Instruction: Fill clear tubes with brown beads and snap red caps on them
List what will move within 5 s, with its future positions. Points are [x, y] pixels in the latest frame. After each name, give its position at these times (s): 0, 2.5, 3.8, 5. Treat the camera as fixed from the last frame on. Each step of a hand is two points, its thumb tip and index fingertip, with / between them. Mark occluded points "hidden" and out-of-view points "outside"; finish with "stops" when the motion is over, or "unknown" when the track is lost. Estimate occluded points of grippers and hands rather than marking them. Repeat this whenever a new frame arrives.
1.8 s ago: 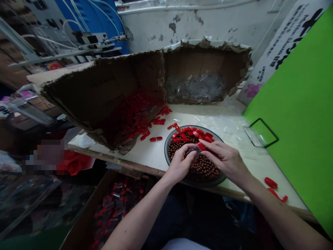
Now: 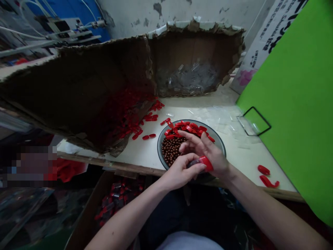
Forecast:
left hand: [207, 164]/[205, 167] [111, 207]/[111, 206] [188, 155]/[187, 147] [189, 150]/[186, 143]
right hand: [204, 132]/[179, 132] [185, 153]/[183, 149] [201, 146]/[199, 144] [198, 138]/[195, 135]

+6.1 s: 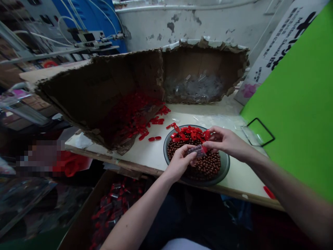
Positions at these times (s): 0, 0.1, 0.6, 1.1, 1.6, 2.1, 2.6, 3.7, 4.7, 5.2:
clear plastic tube: [197, 151] [196, 150] [196, 155] [193, 157] [199, 158] [201, 161] [200, 158] [191, 148] hidden hidden
red flip cap: [205, 148] [204, 147] [205, 154] [201, 157] [205, 154] [207, 157] [204, 154] [198, 146] hidden hidden
clear plastic tube: hidden hidden hidden hidden hidden hidden hidden [236, 137] [193, 152] [196, 146]
left hand: [199, 153]/[198, 150] [198, 152]/[197, 149] [198, 156]/[199, 153] [197, 159]/[198, 156] [200, 159]/[196, 156] [209, 157]/[206, 161] [206, 154]/[203, 162] [197, 153]/[191, 132] [120, 177]/[111, 170] [195, 153]/[195, 141]
right hand: [204, 144]/[206, 140] [203, 142]/[204, 140] [202, 150]/[204, 150] [198, 152]/[200, 151] [204, 128]/[200, 134] [197, 135]/[186, 144] [202, 135]/[191, 144] [228, 137]/[230, 133] [191, 156]/[188, 154] [200, 147]/[196, 142]

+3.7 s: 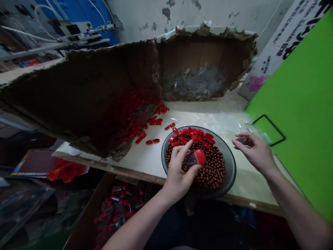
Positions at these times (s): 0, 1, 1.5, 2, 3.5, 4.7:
clear plastic tube: [242, 140] [194, 159] [197, 155] [196, 151] [196, 158] [195, 159]
left hand: [199, 165]/[191, 141] [114, 188]/[105, 180] [196, 163]/[196, 149] [199, 167]/[196, 151] [202, 161]/[200, 156] [201, 161]/[202, 155]
right hand: [234, 141]/[235, 135] [191, 163]/[188, 161] [202, 158]/[197, 150] [203, 148]/[202, 143] [212, 158]/[210, 149] [213, 168]/[208, 154]

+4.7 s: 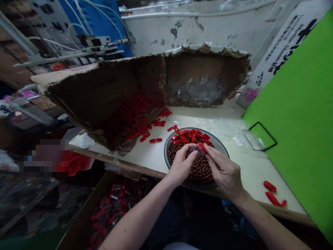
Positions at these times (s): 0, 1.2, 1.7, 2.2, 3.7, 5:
clear plastic tube: [194, 151] [199, 167] [201, 169] [201, 175] hidden hidden
red flip cap: [202, 148] [208, 168] [212, 170] [210, 177] [102, 207] hidden
clear plastic tube: hidden hidden hidden hidden [242, 141] [196, 154]
left hand: [199, 152]/[200, 148] [208, 165]/[209, 168] [211, 168]/[208, 171] [211, 175]/[211, 180] [112, 196]/[107, 202] [182, 156]/[187, 148]
right hand: [209, 158]/[205, 144] [204, 141]/[185, 142] [208, 137]/[187, 139] [207, 145]/[191, 145] [234, 139]/[237, 136] [196, 157]/[194, 151]

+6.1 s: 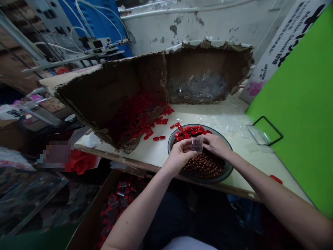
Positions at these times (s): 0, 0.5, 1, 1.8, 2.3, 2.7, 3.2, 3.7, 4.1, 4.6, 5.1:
clear plastic tube: [197, 144] [195, 145] [199, 146] [197, 151] [200, 153] [201, 154] [208, 165] [185, 154] [183, 148] [127, 179] hidden
red flip cap: hidden [211, 143] [206, 142] [202, 148] [207, 147] [205, 145] [218, 164] [188, 149] [187, 141] [127, 171] hidden
left hand: [200, 154]/[199, 141] [197, 143]/[195, 143] [202, 147]/[204, 146] [200, 150]/[202, 151] [208, 148]/[206, 152] [205, 145]/[204, 151] [220, 165]/[217, 169] [190, 150]/[190, 153] [178, 139]/[190, 145] [132, 174]/[132, 174] [148, 163]/[141, 155]
right hand: [200, 143]/[196, 139] [211, 139]/[208, 137] [208, 147]/[203, 136] [206, 157]/[200, 140] [212, 139]/[203, 129] [238, 142]/[226, 128] [215, 131]/[195, 130] [231, 126]/[226, 125] [244, 151]/[241, 147] [243, 149]/[239, 147] [211, 146]/[209, 146]

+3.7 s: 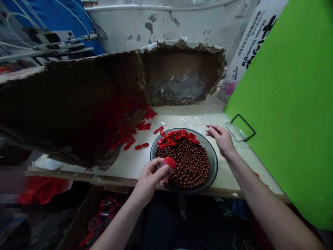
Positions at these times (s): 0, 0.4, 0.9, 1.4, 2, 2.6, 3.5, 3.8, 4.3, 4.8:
clear plastic tube: [166, 169] [164, 162] [103, 205] hidden hidden hidden hidden hidden hidden hidden
red flip cap: [170, 162] [169, 152] [103, 195] hidden hidden hidden hidden hidden hidden hidden
clear plastic tube: hidden hidden hidden [193, 152] [179, 156] [188, 153] [179, 155] [167, 149] [175, 154] [183, 164]
red flip cap: hidden hidden hidden hidden hidden hidden hidden [194, 141] [190, 138] [201, 151]
left hand: [172, 164]/[172, 166] [158, 152]/[172, 156] [109, 197]/[109, 197] [127, 182]/[118, 174] [162, 163]/[166, 153] [185, 160]/[184, 150] [179, 163]/[177, 153] [167, 153]/[163, 150] [175, 154]/[175, 149] [182, 161]/[183, 157]
right hand: [212, 130]/[208, 128] [226, 149]/[223, 146] [225, 149]/[221, 147] [195, 151]/[193, 151] [182, 160]/[178, 158] [187, 160]/[184, 146] [192, 159]/[192, 156] [194, 143]/[193, 142] [191, 142]/[188, 140] [201, 144]/[198, 141]

